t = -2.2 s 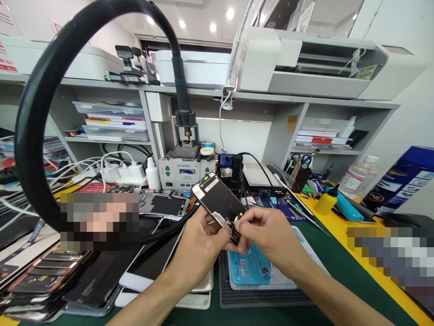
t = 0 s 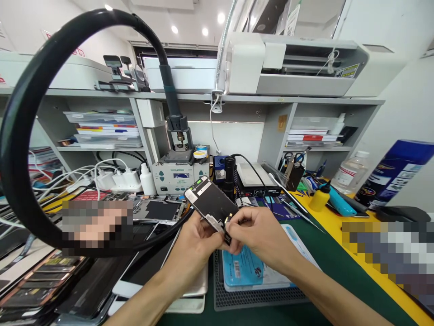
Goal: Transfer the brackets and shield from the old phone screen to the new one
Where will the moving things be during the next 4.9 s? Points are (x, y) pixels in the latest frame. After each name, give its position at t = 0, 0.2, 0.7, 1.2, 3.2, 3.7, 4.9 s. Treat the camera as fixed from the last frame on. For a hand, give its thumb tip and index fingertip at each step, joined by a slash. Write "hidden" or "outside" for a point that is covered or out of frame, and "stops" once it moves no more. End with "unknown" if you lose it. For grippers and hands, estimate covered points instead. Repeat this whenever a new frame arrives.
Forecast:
black phone screen assembly: (212, 205) (212, 206) (210, 206) (207, 205) (221, 239) (192, 217) (193, 216)
left hand: (230, 236)/(226, 210) (228, 233)/(227, 212) (227, 236)/(225, 217) (225, 228)/(222, 211) (241, 250)/(233, 232) (223, 218)/(200, 192) (222, 215)/(199, 193)
right hand: (232, 232)/(230, 235) (232, 233)/(229, 235) (230, 230)/(229, 233) (222, 221)/(226, 236) (247, 214)/(248, 218) (261, 190)/(261, 199) (323, 190)/(328, 188)

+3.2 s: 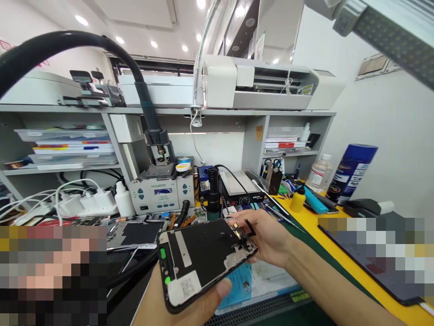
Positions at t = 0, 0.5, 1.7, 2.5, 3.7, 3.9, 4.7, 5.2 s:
black phone screen assembly: (205, 258) (173, 239) (175, 238) (171, 242) (179, 243) (177, 243) (176, 233) (181, 236)
yellow squeeze bottle with black nozzle: (298, 200) (298, 200) (300, 194) (266, 256) (276, 252) (276, 252) (300, 196) (303, 202)
left hand: (225, 268)/(217, 249) (206, 235)/(182, 210) (205, 233)/(181, 210) (198, 237)/(171, 210) (202, 239)/(179, 211) (202, 239)/(180, 212) (199, 230)/(183, 206) (208, 236)/(188, 211)
right hand: (231, 226)/(232, 231) (243, 200)/(244, 209) (300, 193)/(304, 190) (265, 272)/(273, 263) (264, 259)/(276, 263) (268, 259)/(278, 263) (294, 196)/(298, 196) (296, 196)/(299, 194)

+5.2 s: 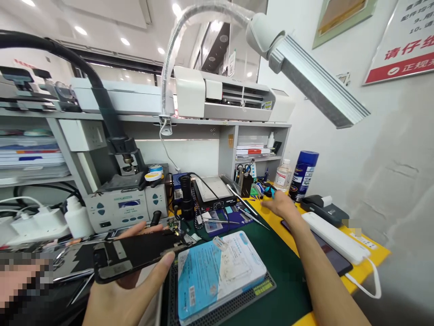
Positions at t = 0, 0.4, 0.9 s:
black phone screen assembly: (141, 251) (141, 264) (134, 271)
small metal pry blade: (217, 244) (217, 243) (206, 229)
left hand: (171, 246)/(152, 223) (170, 254)/(144, 225) (168, 255)/(137, 228)
right hand: (262, 198)/(265, 195) (220, 249)/(220, 239) (210, 226)/(206, 230)

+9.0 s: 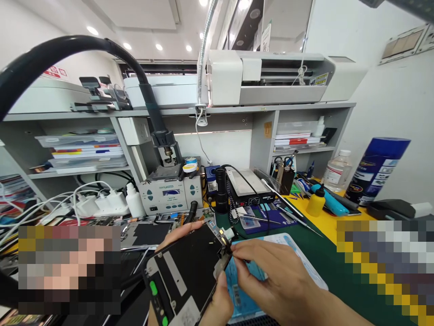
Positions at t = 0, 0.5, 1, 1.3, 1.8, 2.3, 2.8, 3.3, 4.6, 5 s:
black phone screen assembly: hidden hidden (190, 268) (191, 259) (193, 247) (190, 233) (206, 244) (209, 253) stops
small metal pry blade: (230, 250) (230, 251) (232, 247) (234, 249) (233, 254) (261, 243) hidden hidden hidden hidden
right hand: (242, 259)/(234, 261) (244, 259)/(236, 260) (246, 256)/(237, 258) (247, 254)/(237, 256) (246, 252)/(241, 257) (267, 235)/(272, 248) (253, 260)/(254, 263) (243, 273)/(241, 289) (238, 270)/(241, 280) (240, 272)/(244, 285)

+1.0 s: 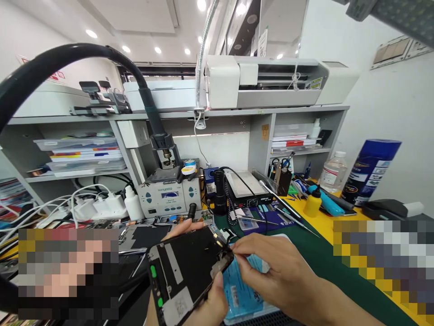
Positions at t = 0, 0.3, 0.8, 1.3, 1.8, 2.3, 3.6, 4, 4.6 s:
black phone screen assembly: (189, 270) (190, 261) (192, 248) (190, 235) (205, 246) (208, 254) (207, 255) (206, 257) (196, 269)
small metal pry blade: (231, 248) (232, 250) (232, 255) (259, 244) hidden hidden hidden hidden hidden
left hand: (213, 266)/(212, 252) (215, 257)/(199, 222) (212, 252)/(193, 214) (193, 231)/(188, 212) (205, 241)/(202, 217) (210, 257)/(205, 219) (222, 269)/(209, 219) (219, 274)/(206, 222) (233, 276)/(204, 210)
right hand: (244, 257)/(235, 259) (245, 255)/(236, 257) (245, 253)/(239, 258) (264, 236)/(269, 248) (251, 260)/(252, 263) (241, 273)/(240, 289) (236, 271)/(239, 280) (238, 273)/(242, 285) (247, 271)/(255, 282)

